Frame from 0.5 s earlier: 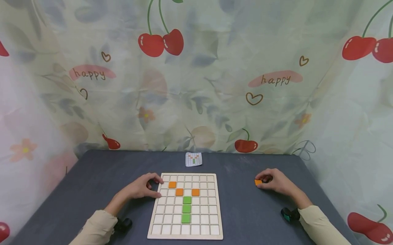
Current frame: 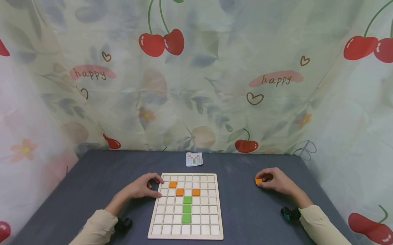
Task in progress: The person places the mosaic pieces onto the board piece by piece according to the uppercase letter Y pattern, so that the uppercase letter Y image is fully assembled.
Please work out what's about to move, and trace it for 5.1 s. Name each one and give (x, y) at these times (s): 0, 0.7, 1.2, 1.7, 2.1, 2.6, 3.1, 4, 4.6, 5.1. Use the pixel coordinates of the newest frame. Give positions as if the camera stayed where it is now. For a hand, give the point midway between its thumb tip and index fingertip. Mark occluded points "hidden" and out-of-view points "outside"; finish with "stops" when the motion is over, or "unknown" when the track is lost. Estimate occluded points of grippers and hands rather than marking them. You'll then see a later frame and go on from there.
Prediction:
orange square mosaic tile: (259, 181) (251, 179) (241, 185) (232, 186) (227, 184) (217, 184) (208, 184) (204, 184) stops
right hand: (255, 179) (247, 178) (237, 182) (228, 184) (223, 182) (214, 182) (205, 182) (201, 182) stops

